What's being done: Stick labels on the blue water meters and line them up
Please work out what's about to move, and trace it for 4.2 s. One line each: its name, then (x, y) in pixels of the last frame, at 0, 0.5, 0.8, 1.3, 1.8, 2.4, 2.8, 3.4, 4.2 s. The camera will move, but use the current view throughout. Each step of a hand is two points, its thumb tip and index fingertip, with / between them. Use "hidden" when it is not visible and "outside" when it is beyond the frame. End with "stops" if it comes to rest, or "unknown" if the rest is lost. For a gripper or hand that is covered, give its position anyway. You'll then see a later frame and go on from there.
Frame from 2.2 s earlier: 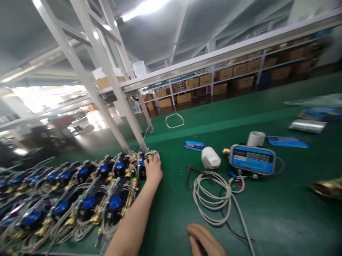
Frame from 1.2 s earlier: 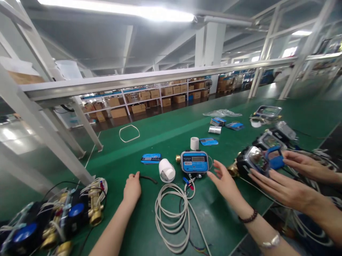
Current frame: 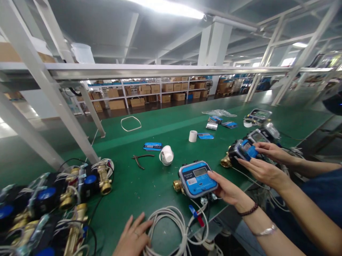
blue water meter with coiled cable: (197, 179) (157, 212) (160, 212) (171, 205) (173, 190) (173, 190) (173, 190) (173, 190) (174, 208)
roll of sticker labels: (167, 156) (167, 156) (167, 156) (167, 156) (163, 155) (177, 150) (178, 151) (174, 151) (170, 157)
right hand: (204, 172)/(201, 174) (169, 219)/(169, 191) (169, 234)/(165, 195) (185, 212)/(174, 191) (182, 167)/(174, 161) (186, 145)/(184, 144) (186, 147)/(183, 148) (187, 147)/(185, 148) (189, 193)/(186, 168)

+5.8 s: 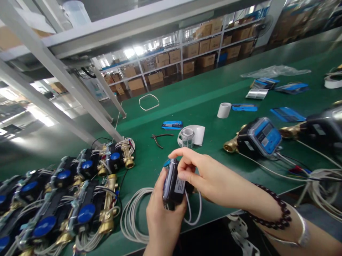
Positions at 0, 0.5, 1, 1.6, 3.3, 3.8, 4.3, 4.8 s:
blue water meter with coiled cable: (175, 183) (175, 184) (176, 185) (184, 176) (185, 195) (173, 183) stops
dark cutting pliers: (159, 139) (159, 139) (159, 139) (159, 139) (159, 139) (159, 139) (189, 161) (303, 246)
small white sticker label: (180, 186) (180, 183) (180, 181) (188, 168) hidden hidden hidden hidden
left hand: (178, 192)/(164, 171) (178, 192)/(164, 171) (175, 194)/(164, 173) (188, 190)/(172, 166) (167, 179)/(173, 181) (154, 165)/(153, 162) unknown
right hand: (181, 171)/(168, 162) (181, 170)/(167, 158) (178, 184)/(166, 149) (202, 222)/(198, 192) (192, 173)/(201, 187) (209, 204)/(204, 177) unknown

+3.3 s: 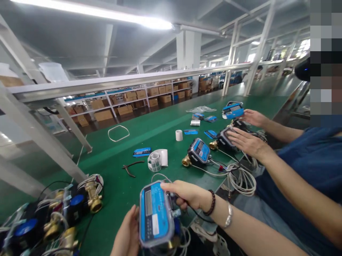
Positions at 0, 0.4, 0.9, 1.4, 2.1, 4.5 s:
blue water meter with coiled cable: (157, 213) (147, 209) stops
dark cutting pliers: (130, 168) (130, 168) (161, 181) (222, 209) (297, 231) (191, 177)
left hand: (141, 206)/(147, 206) (127, 196)/(126, 195) unknown
right hand: (158, 187)/(166, 198) (176, 215)/(172, 194) unknown

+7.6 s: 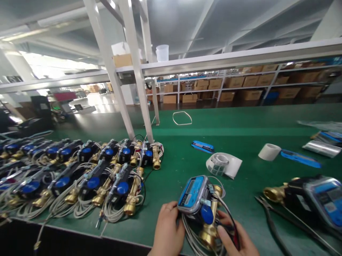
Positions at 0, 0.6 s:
blue water meter with coiled cable: (198, 200) (185, 170)
left hand: (177, 218)/(185, 209) (171, 186)/(173, 180)
right hand: (218, 225)/(217, 220) (212, 164)/(218, 184)

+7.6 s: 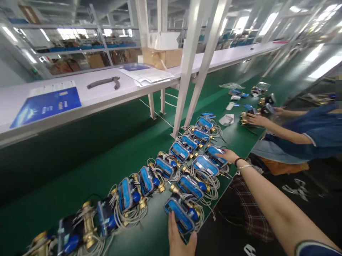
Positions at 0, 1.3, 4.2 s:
blue water meter with coiled cable: (216, 156) outside hidden
blue water meter with coiled cable: (181, 215) outside outside
left hand: (188, 237)/(172, 214) outside unknown
right hand: (218, 151)/(220, 151) outside/(176, 255) unknown

